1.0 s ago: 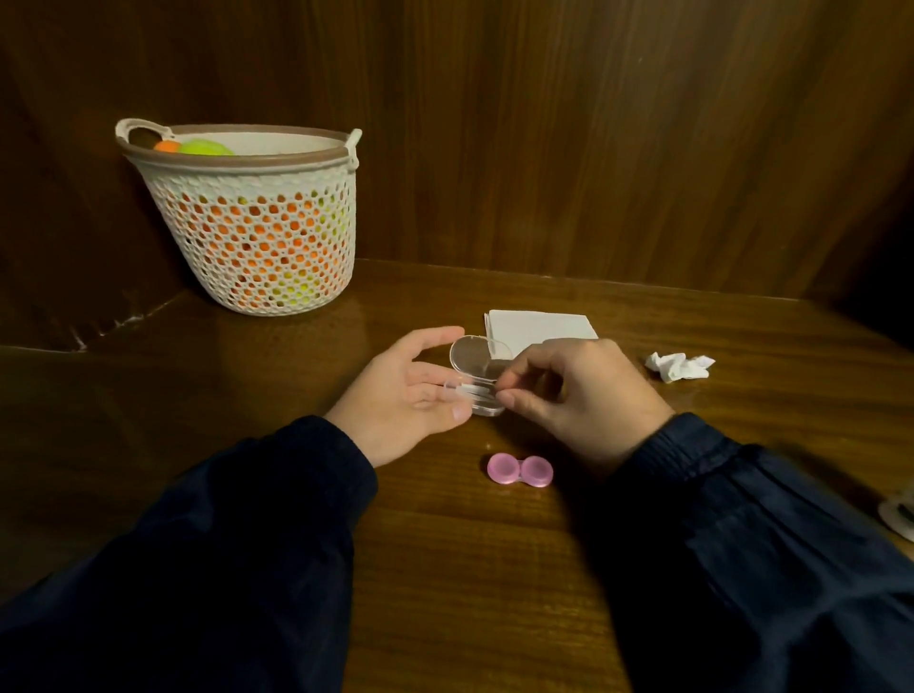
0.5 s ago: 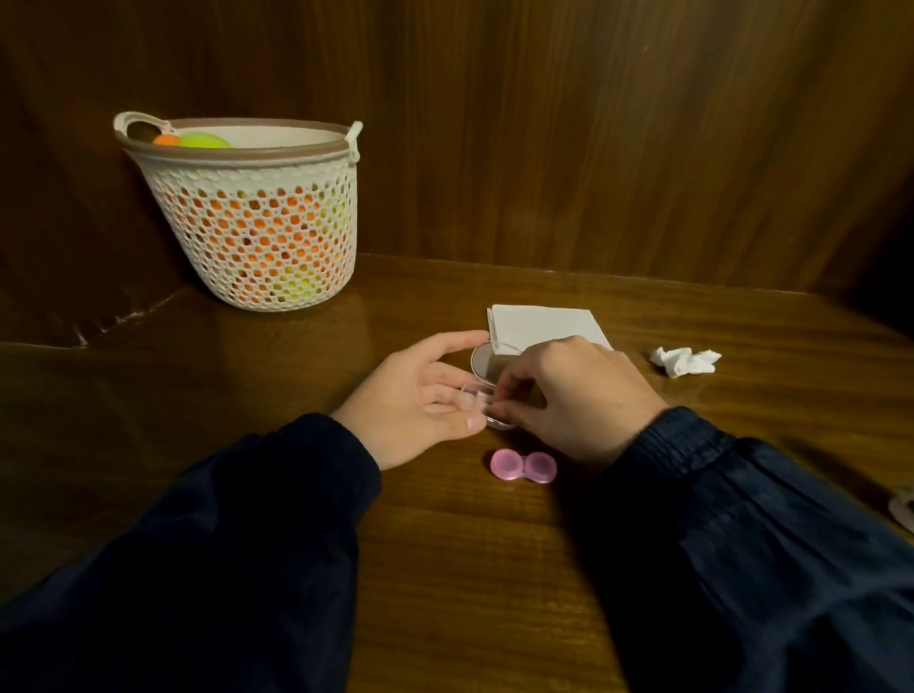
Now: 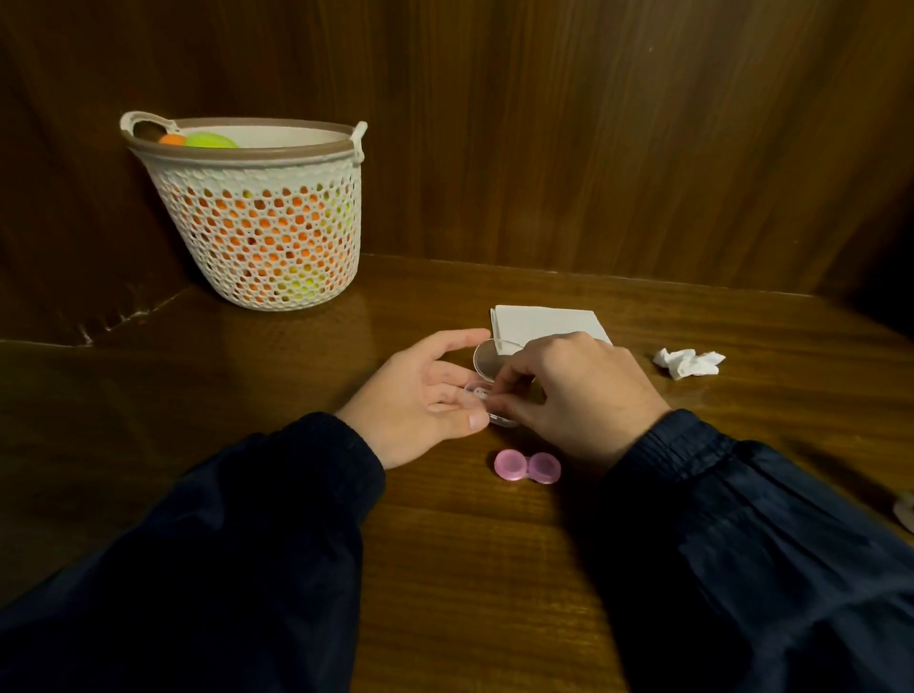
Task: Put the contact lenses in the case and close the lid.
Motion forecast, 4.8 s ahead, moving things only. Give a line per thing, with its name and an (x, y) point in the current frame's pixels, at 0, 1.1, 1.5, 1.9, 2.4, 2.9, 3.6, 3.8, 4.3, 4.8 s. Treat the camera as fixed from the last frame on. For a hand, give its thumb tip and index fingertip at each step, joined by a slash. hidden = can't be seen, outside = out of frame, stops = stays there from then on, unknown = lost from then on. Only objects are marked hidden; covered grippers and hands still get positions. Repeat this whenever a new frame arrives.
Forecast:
clear plastic hinged case: (496, 387) (495, 385) (483, 371) (476, 367) (482, 368) (488, 366) (491, 363) (492, 364) (491, 373) (497, 377)
pink contact lens holder: (527, 466) (527, 466) (527, 466) (527, 466) (504, 374) (485, 384) (490, 382) (490, 381) (491, 376) (497, 384)
left hand: (484, 423)/(486, 335) (484, 420)/(485, 335) (472, 407)/(464, 325) (466, 402)/(455, 322) (469, 408)/(463, 324) (474, 407)/(468, 323) (476, 402)/(468, 319) (479, 396)/(468, 324) (491, 384)/(475, 335) (480, 378)/(481, 341)
right hand: (481, 395)/(491, 389) (474, 394)/(487, 378) (499, 380)/(521, 384) (530, 490)/(510, 443) (507, 391)/(509, 373) (490, 396)/(482, 376) (501, 362)/(519, 307) (484, 415)/(494, 320) (487, 393)/(493, 368) (490, 405)/(503, 385)

